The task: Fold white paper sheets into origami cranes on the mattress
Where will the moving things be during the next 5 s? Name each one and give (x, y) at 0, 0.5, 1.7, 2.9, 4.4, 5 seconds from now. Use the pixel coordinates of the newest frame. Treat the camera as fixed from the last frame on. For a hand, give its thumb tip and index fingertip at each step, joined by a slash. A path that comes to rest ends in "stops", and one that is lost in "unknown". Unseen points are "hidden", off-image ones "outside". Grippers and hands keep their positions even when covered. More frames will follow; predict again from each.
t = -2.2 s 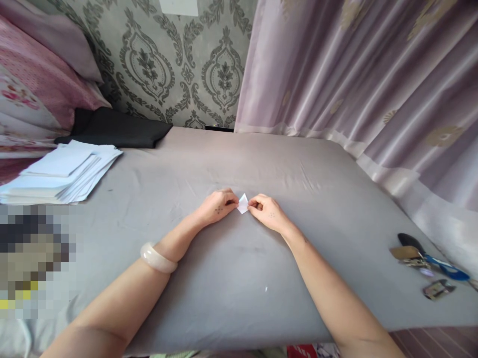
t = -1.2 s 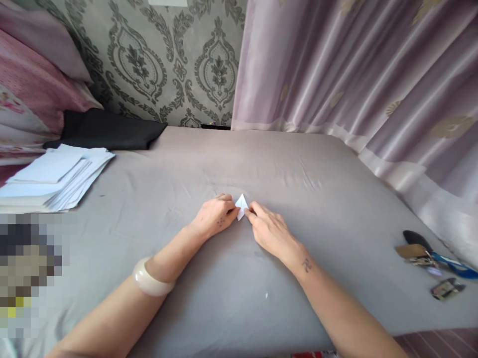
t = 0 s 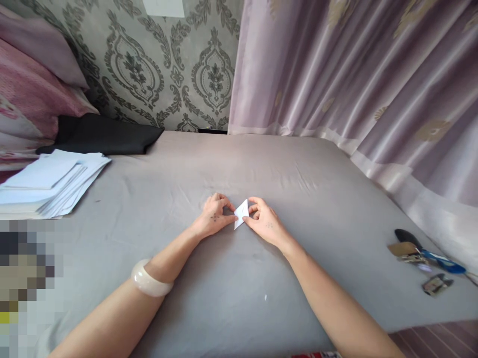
left hand: (236, 217)/(234, 211) (234, 205)/(235, 208) (234, 216)/(234, 214) (232, 211)/(232, 215) (233, 209)/(230, 211) (233, 217)/(241, 216)
right hand: (245, 218)/(247, 200) (251, 208)/(242, 210) (247, 218)/(242, 212) (246, 212)/(243, 214) (246, 209)/(247, 214) (257, 211)/(247, 206)

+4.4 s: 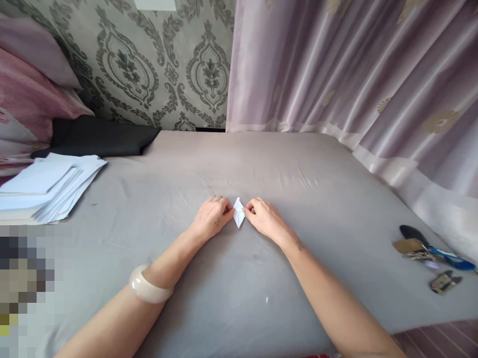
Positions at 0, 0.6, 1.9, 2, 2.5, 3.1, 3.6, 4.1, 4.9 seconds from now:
left hand: (232, 209)/(230, 212) (233, 217)/(241, 216) (232, 211)/(235, 217) (232, 210)/(235, 216) (231, 208)/(233, 215) (233, 209)/(232, 213) (233, 208)/(234, 210) (228, 223)/(235, 221) (208, 207)/(219, 203)
right hand: (246, 209)/(247, 214) (257, 211)/(247, 206) (246, 216)/(244, 219) (247, 215)/(244, 219) (249, 212)/(254, 220) (245, 212)/(246, 215) (245, 211)/(246, 215) (253, 219)/(241, 216) (263, 214)/(251, 213)

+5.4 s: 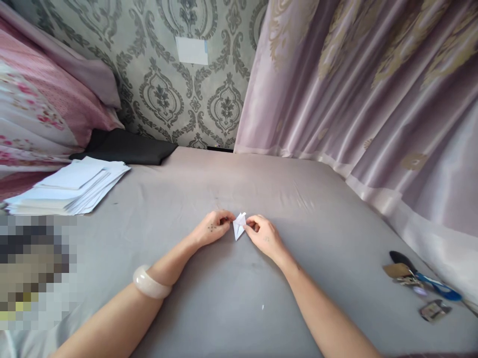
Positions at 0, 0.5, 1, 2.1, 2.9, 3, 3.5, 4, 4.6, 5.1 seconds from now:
white folded origami paper: (239, 226) (246, 210) (246, 217) (247, 216) (245, 215) (246, 216) (249, 220) (248, 219) (245, 219) (244, 220)
left hand: (227, 223)/(235, 221) (238, 213)/(240, 210) (241, 216)/(243, 218) (242, 219)/(246, 216) (244, 215)/(247, 218) (244, 215)/(246, 218) (246, 222)/(246, 218) (243, 218)/(243, 213) (240, 217)/(239, 217) (248, 218)/(243, 221)
right hand: (246, 226)/(245, 224) (257, 215)/(252, 215) (252, 217)/(250, 217) (253, 215)/(256, 213) (252, 217)/(253, 217) (251, 217)/(253, 217) (251, 218)/(248, 216) (252, 219)/(250, 215) (249, 219)/(247, 217) (248, 218)/(246, 217)

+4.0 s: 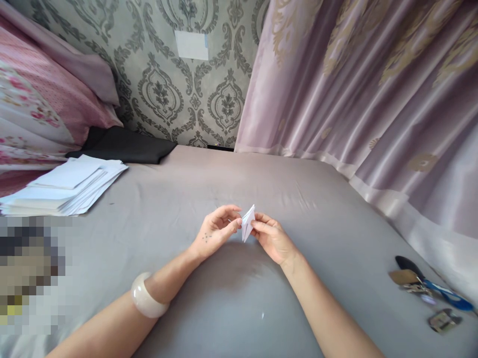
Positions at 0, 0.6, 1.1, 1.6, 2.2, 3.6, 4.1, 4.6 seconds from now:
white folded origami paper: (248, 223) (245, 222) (244, 223) (247, 223) (242, 220) (243, 225) (245, 232) (245, 231)
left hand: (242, 222)/(243, 216) (240, 220)/(239, 220) (248, 222)/(243, 224) (246, 223)/(245, 224) (242, 216)/(241, 221) (247, 220)/(244, 219) (250, 228)/(249, 227) (251, 227)/(249, 226)
right hand: (252, 223)/(250, 218) (250, 222)/(247, 220) (248, 222)/(246, 220) (246, 224)/(245, 220) (250, 217)/(244, 222) (254, 219)/(253, 222) (249, 225)/(250, 229) (252, 224)/(253, 229)

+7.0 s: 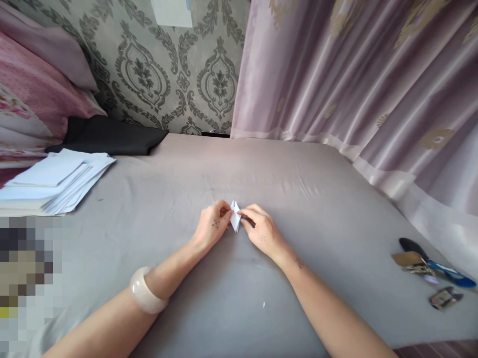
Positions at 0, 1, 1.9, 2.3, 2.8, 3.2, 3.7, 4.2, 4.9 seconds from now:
white folded origami paper: (235, 216) (232, 214) (232, 215) (232, 214) (232, 215) (232, 210) (233, 213) (234, 205) (240, 220)
left hand: (233, 212)/(233, 213) (225, 215)/(229, 216) (224, 211)/(225, 216) (225, 212)/(224, 217) (224, 213)/(229, 213) (225, 225)/(230, 225) (238, 225)/(231, 219) (226, 205)/(230, 209) (241, 212)/(239, 219)
right hand: (244, 219)/(236, 214) (240, 218)/(234, 216) (239, 211)/(237, 215) (238, 212)/(237, 215) (237, 213)/(239, 214) (244, 221)/(231, 216) (253, 218)/(242, 216) (248, 208)/(248, 203) (243, 213)/(241, 218)

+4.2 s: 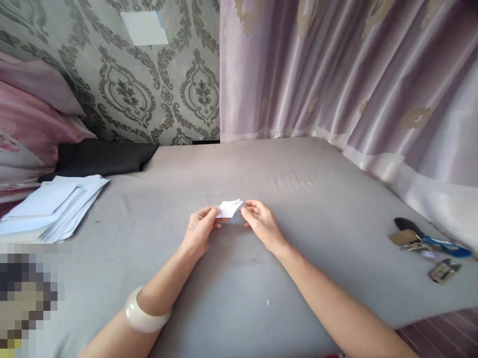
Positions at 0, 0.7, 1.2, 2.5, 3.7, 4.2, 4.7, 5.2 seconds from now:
white folded origami paper: (229, 209) (236, 222) (236, 221) (234, 215) stops
left hand: (221, 210)/(226, 213) (235, 215)/(235, 222) (229, 220)/(231, 218) (229, 221)/(230, 225) (231, 219)/(228, 225) (230, 220)/(233, 221) (228, 235)/(235, 230) (216, 220)/(227, 215)
right hand: (242, 210)/(242, 205) (239, 215)/(238, 220) (242, 218)/(238, 219) (243, 217)/(240, 222) (241, 216)/(242, 221) (242, 216)/(241, 219) (245, 227)/(237, 224) (258, 219)/(246, 210)

